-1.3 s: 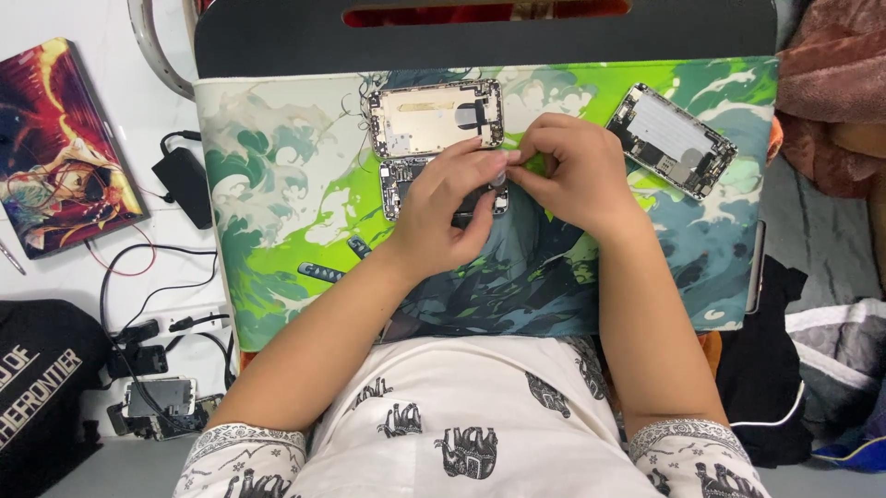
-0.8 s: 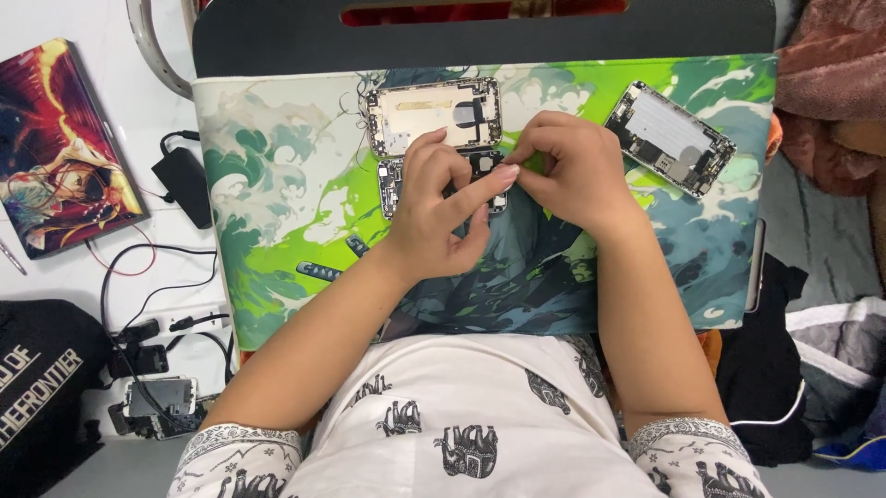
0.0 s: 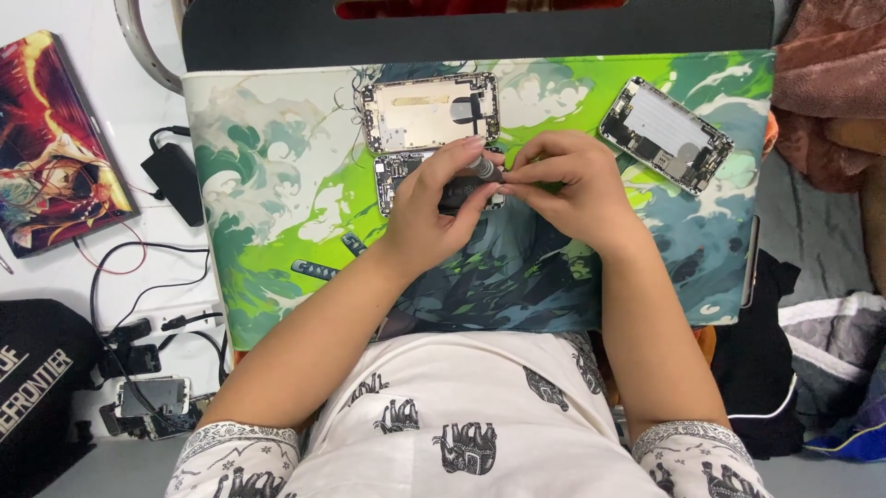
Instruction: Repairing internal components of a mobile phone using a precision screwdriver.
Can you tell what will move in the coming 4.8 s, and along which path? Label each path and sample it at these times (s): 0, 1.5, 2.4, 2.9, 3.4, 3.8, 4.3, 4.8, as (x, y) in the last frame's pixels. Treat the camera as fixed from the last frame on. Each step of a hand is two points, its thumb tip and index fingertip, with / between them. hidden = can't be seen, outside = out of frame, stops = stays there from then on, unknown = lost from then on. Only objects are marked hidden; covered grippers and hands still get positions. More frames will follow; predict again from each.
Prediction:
left hand: (493, 182)/(483, 140) (468, 211)/(512, 188) (490, 190)/(471, 151) (479, 190)/(467, 144) (489, 194)/(489, 150) (490, 198)/(496, 158) (473, 214)/(514, 189) (505, 203)/(525, 184)
right hand: (505, 177)/(500, 177) (508, 170)/(509, 175) (497, 179)/(498, 182) (518, 154)/(511, 163) (505, 174)/(509, 175) stops

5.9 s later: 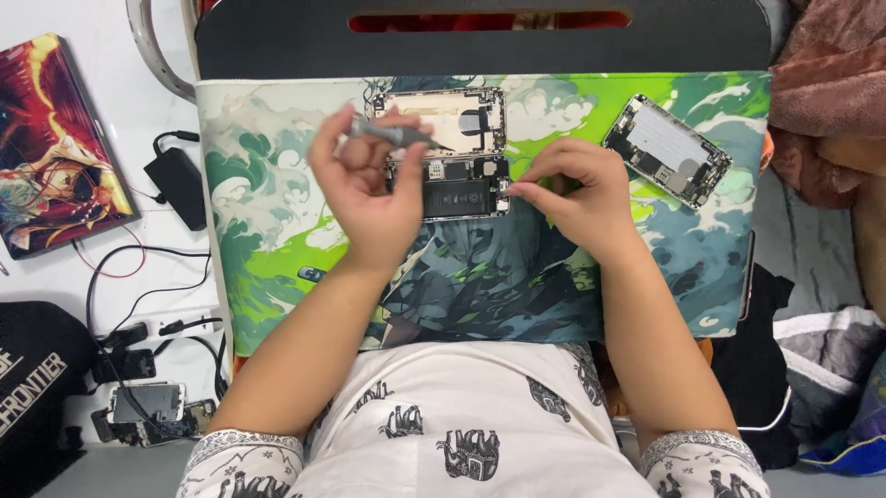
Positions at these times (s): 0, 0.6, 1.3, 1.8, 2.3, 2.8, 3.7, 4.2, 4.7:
grey precision screwdriver: (395, 134) (308, 78) (315, 81) (412, 71) (410, 82) (419, 88) (424, 91) (430, 111) (493, 146)
left hand: (420, 144)/(346, 111) (326, 77)/(255, 57) (333, 81)/(261, 57) (432, 88)/(393, 29) (433, 101)/(388, 46) (443, 110)/(404, 59) (444, 110)/(410, 63) (452, 129)/(415, 81) (504, 164)/(500, 112)
right hand: (512, 181)/(516, 182) (442, 122)/(457, 125) (476, 85)/(501, 129) (462, 112)/(464, 109) (448, 121)/(455, 109) (453, 119)/(457, 117) (455, 121)/(463, 120) (509, 107)/(515, 119) (518, 153)/(525, 150)

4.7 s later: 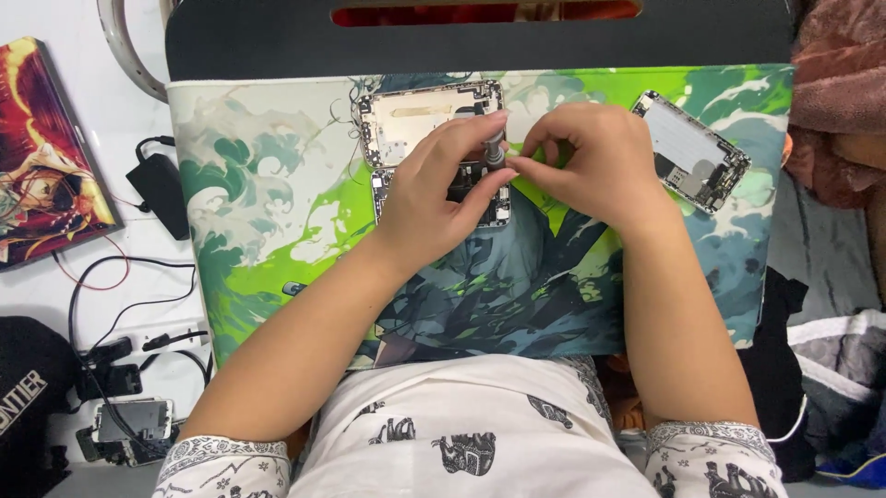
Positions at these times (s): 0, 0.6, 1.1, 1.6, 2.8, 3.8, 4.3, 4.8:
grey precision screwdriver: (494, 151) (502, 155) hidden hidden hidden (406, 86) (429, 90) (443, 112)
left hand: (507, 170)/(502, 113) (515, 174)/(515, 118) (543, 188)/(551, 192) (529, 185)/(538, 187) (533, 195)/(545, 205) (421, 105)/(387, 47) (438, 112)/(421, 59) (455, 130)/(428, 76)
right hand: (520, 157)/(529, 154) (524, 158)/(527, 155) (516, 159)/(533, 156) (511, 166)/(531, 156) (527, 157)/(532, 162) (504, 160)/(531, 167) (507, 156)/(532, 166) (479, 151)/(486, 141)

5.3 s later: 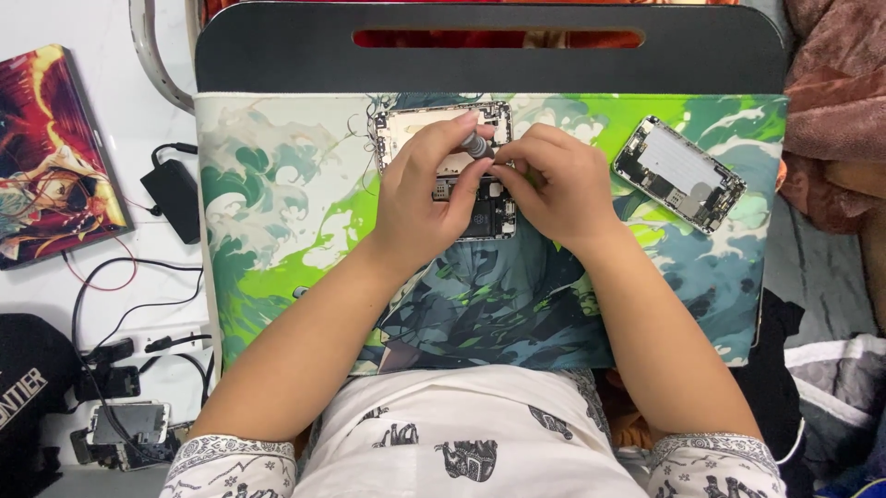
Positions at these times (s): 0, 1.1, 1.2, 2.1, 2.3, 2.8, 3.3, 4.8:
grey precision screwdriver: (478, 145) (484, 168) (485, 168) hidden hidden hidden hidden (470, 155)
left hand: (487, 160)/(473, 112) (493, 180)/(498, 137) (494, 180)/(501, 137) (520, 200)/(515, 200) (500, 190)/(516, 194) (496, 198)/(517, 210) (501, 202)/(524, 179) (485, 167)/(472, 121)
right hand: (503, 161)/(495, 158) (519, 175)/(530, 173) (519, 176)/(529, 174) (521, 174)/(533, 176) (520, 178)/(529, 175) (523, 176)/(531, 179) (530, 174)/(534, 178) (492, 169)/(487, 167)

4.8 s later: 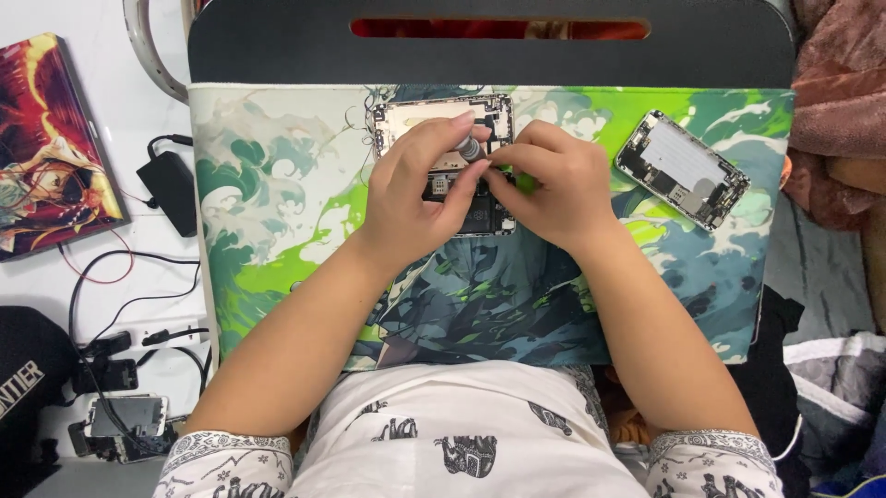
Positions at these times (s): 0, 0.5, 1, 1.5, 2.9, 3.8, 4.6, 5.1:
grey precision screwdriver: (471, 149) (476, 155) (496, 187) (512, 190) hidden (418, 92) (446, 114) (485, 155)
left hand: (486, 162)/(473, 115) (491, 167)/(483, 126) (511, 199)/(511, 159) (526, 203)/(536, 160) (550, 225)/(535, 239) (432, 112)/(400, 51) (453, 136)/(441, 81) (493, 167)/(494, 130)
right hand: (493, 164)/(488, 162) (498, 168)/(493, 167) (518, 167)/(525, 172) (516, 176)/(538, 181) (512, 170)/(533, 186) (517, 155)/(536, 170) (502, 160)/(509, 166) (501, 166)/(494, 163)

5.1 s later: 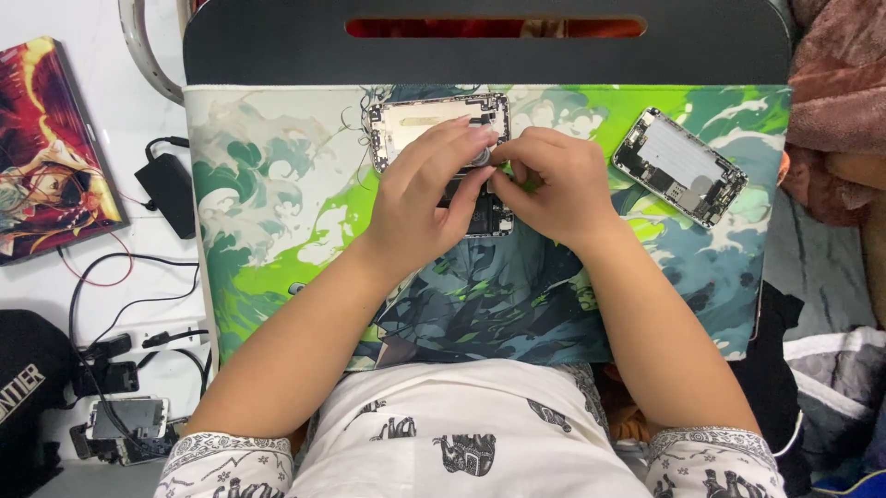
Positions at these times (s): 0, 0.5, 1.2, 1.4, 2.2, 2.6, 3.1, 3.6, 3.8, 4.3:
grey precision screwdriver: (480, 155) (489, 173) (501, 197) (505, 200) (509, 207) hidden hidden hidden (407, 107) (421, 107)
left hand: (488, 167)/(488, 130) (494, 171)/(506, 139) (509, 208)/(514, 170) (516, 209)/(529, 168) (518, 216)/(537, 182) (544, 246)/(543, 260) (523, 235)/(541, 257) (510, 212)/(530, 186) (424, 125)/(388, 73) (429, 123)/(409, 72)
right hand: (497, 165)/(490, 162) (500, 170)/(498, 173) (519, 177)/(537, 179) (518, 179)/(535, 182) (519, 177)/(537, 183) (512, 186)/(535, 184) (532, 182)/(539, 187) (541, 184)/(533, 184) (502, 189)/(532, 187) (509, 164)/(525, 172)

